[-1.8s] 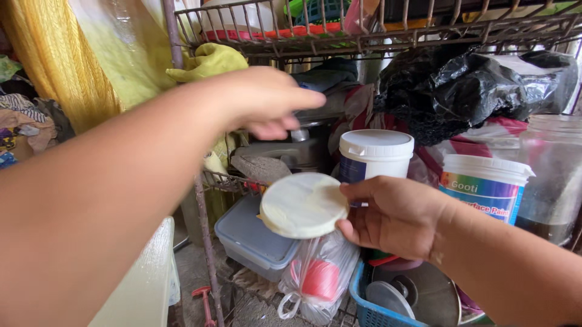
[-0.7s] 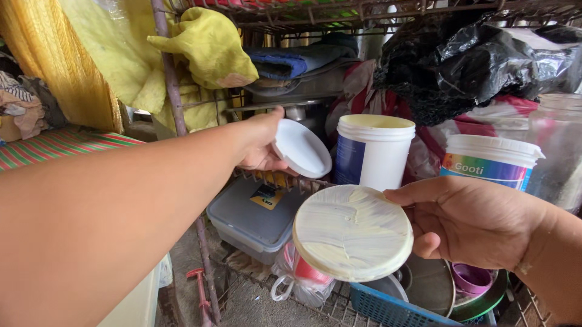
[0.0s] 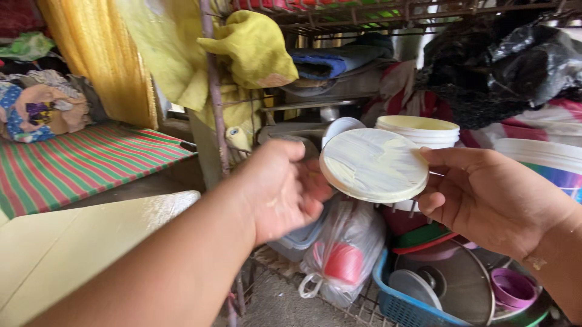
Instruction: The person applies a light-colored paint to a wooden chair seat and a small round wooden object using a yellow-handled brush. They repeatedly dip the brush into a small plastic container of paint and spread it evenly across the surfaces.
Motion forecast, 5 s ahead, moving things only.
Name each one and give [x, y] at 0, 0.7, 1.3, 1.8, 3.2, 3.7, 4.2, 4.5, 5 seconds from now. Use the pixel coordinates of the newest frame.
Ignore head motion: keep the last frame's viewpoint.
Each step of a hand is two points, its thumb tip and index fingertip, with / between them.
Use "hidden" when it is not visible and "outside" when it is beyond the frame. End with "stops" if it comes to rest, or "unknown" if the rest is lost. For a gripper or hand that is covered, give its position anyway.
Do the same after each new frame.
round paint-smeared lid: [374, 164] [351, 154] [371, 148] [369, 155] [39, 300] outside outside outside outside
yellow-handled paintbrush: hidden [471, 68] [434, 102] [441, 100] [204, 179] [116, 196] [95, 150] [26, 180] [8, 177]
left hand: [306, 144]/[328, 161] [310, 143]/[334, 151] [336, 138]/[356, 144] [334, 146]/[357, 154] outside outside outside outside outside
right hand: [430, 151]/[411, 156] [503, 50]/[485, 65] [437, 94]/[445, 103] [453, 83]/[453, 95] [231, 177]/[217, 182] [145, 190]/[132, 197] [91, 130]/[101, 144] [19, 169]/[35, 170] outside/[10, 168]

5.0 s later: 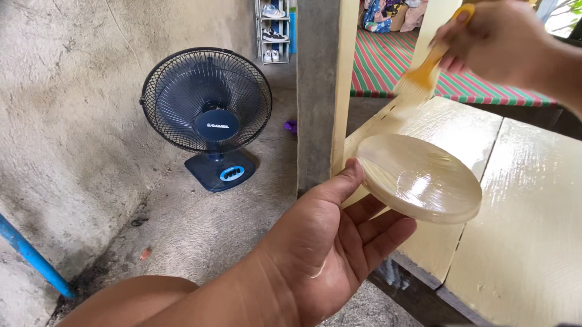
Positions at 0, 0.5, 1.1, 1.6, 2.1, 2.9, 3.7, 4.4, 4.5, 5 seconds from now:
round paint-smeared lid: [419, 178] [426, 184] [429, 193] [432, 192] [437, 195] [439, 192] [375, 190] [391, 213] [399, 217] [410, 219]
yellow-handled paintbrush: [434, 57] [395, 111] [433, 76] [436, 77] [385, 107] [428, 69] [440, 68] [393, 102] [405, 86] [390, 102]
left hand: [354, 164]/[382, 177] [356, 165]/[386, 177] [362, 169]/[393, 184] [362, 167]/[393, 183] [365, 172]/[397, 185] [364, 173]/[390, 185] [304, 142]/[350, 165] [317, 151]/[361, 178] [326, 149]/[371, 177] [333, 148]/[376, 175]
right hand: [440, 33]/[435, 48] [411, 88]/[411, 96] [456, 50]/[443, 71] [454, 44]/[448, 62] [395, 86]/[391, 94] [432, 45]/[431, 54] [442, 58]/[448, 64] [404, 71]/[398, 92] [412, 58]/[411, 74] [390, 95]/[398, 97]

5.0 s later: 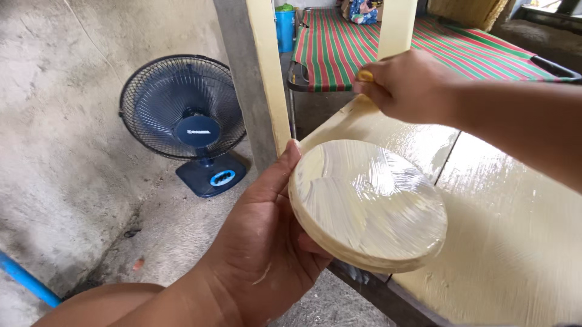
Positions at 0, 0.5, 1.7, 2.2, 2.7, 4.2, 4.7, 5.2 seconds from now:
round paint-smeared lid: [367, 205] [372, 203] [389, 213] [411, 247] [370, 277] [361, 294] [388, 290] [404, 322]
yellow-handled paintbrush: [364, 94] [388, 99] [383, 80] [332, 122] [345, 157] [371, 145] [457, 82] [388, 160]
left hand: [290, 143]/[332, 165] [292, 139]/[339, 166] [302, 142]/[354, 170] [324, 163]/[377, 177] [310, 198]/[364, 199] [292, 212]/[358, 232] [307, 197]/[376, 228] [327, 221]/[388, 232]
right hand: [362, 86]/[372, 88] [395, 95]/[393, 93] [376, 68]/[391, 68] [349, 83]/[345, 104] [363, 147]/[361, 146] [387, 108]/[381, 125] [466, 73]/[481, 72] [415, 111]/[396, 144]

